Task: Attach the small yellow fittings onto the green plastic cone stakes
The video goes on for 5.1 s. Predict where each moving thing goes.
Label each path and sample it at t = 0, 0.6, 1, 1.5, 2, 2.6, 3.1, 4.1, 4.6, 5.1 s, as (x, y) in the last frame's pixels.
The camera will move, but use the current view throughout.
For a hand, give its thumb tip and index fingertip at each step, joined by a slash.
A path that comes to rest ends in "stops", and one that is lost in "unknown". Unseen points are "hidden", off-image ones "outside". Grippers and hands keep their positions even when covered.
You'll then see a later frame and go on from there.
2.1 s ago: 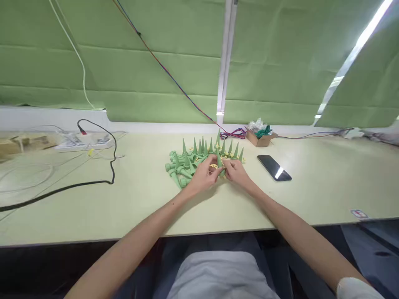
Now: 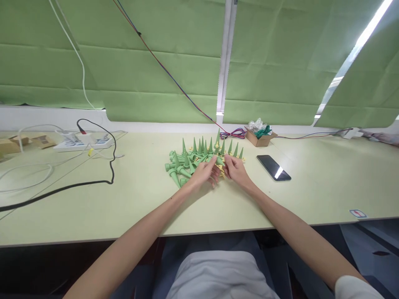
green plastic cone stake: (220, 162) (223, 169) (224, 174) (223, 175) (222, 174) (221, 164) (220, 160) (217, 168) (218, 162) (220, 162)
left hand: (219, 155)/(220, 173) (224, 161)/(219, 171) (225, 163)/(218, 172) (225, 167)/(217, 172) (225, 169)/(217, 172) (222, 169)/(221, 169) (219, 163)/(219, 158) (221, 161)/(217, 168) (224, 163)/(216, 168) (224, 166)/(222, 166)

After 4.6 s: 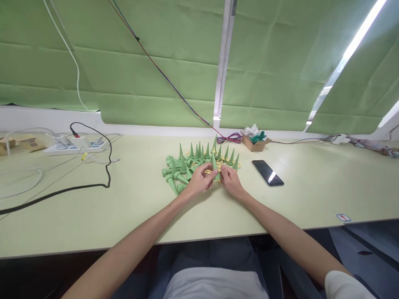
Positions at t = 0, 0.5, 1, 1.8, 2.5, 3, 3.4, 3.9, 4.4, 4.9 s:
left hand: (221, 170)/(213, 174) (221, 172)/(219, 172) (220, 174)/(220, 170) (219, 175)/(219, 171) (219, 176)/(219, 172) (219, 176)/(219, 173) (219, 175)/(219, 171) (218, 174)/(218, 170) (217, 177)/(225, 172) (219, 176)/(223, 171)

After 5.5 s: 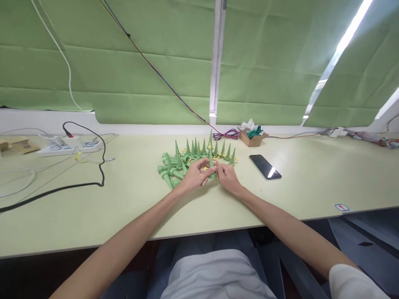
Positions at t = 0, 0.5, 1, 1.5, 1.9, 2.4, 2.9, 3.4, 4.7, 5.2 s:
green plastic cone stake: (212, 164) (212, 170) (210, 171) (211, 172) (212, 172) (209, 173) (209, 167) (210, 167) (205, 162) (205, 162)
left hand: (219, 168)/(213, 167) (214, 160)/(211, 167) (211, 162)/(209, 168) (215, 163)/(210, 169) (215, 163)/(211, 169) (213, 162)/(209, 168) (211, 159)/(212, 169) (212, 159)/(210, 170) (214, 160)/(206, 169) (215, 162)/(202, 170)
right hand: (217, 161)/(221, 175) (215, 161)/(220, 173) (213, 167)/(220, 175) (213, 163)/(220, 174) (214, 162)/(221, 176) (212, 167)/(218, 176) (207, 171)/(213, 177) (206, 173)/(212, 176) (219, 159)/(218, 171) (215, 160)/(222, 170)

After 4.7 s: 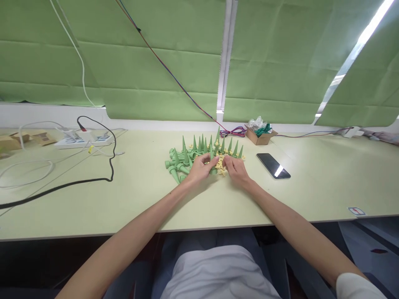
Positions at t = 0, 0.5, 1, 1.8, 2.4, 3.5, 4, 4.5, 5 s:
left hand: (221, 156)/(212, 165) (222, 158)/(209, 166) (218, 156)/(210, 164) (222, 163)/(218, 170) (221, 167)/(218, 161) (217, 163)/(216, 162) (215, 159)/(214, 161) stops
right hand: (227, 155)/(224, 168) (221, 157)/(228, 167) (225, 157)/(225, 161) (223, 169)/(223, 170) (224, 158)/(224, 161) (223, 157)/(225, 162) (224, 156)/(224, 160) (223, 157)/(224, 161) (221, 158)/(221, 163)

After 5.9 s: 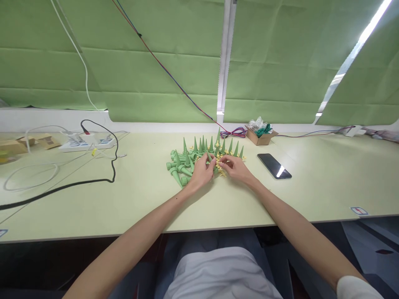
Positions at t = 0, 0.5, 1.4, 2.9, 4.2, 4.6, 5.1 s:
right hand: (219, 163)/(219, 165) (219, 162)/(227, 170) (219, 165)/(220, 167) (218, 163)/(220, 167) (220, 158)/(232, 172) (218, 164)/(217, 164) (219, 164)/(226, 172)

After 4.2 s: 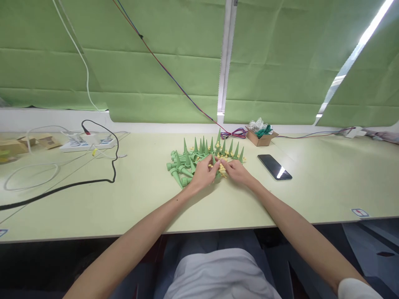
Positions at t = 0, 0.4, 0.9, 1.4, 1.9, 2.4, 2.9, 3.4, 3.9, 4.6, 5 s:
right hand: (220, 159)/(232, 172) (218, 165)/(218, 164) (219, 165)/(227, 172) (219, 162)/(230, 173) (217, 168)/(219, 168) (218, 167)/(226, 174) (218, 162)/(226, 175) (218, 167)/(221, 172) (219, 162)/(230, 174) (218, 166)/(220, 169) (219, 164)/(227, 172)

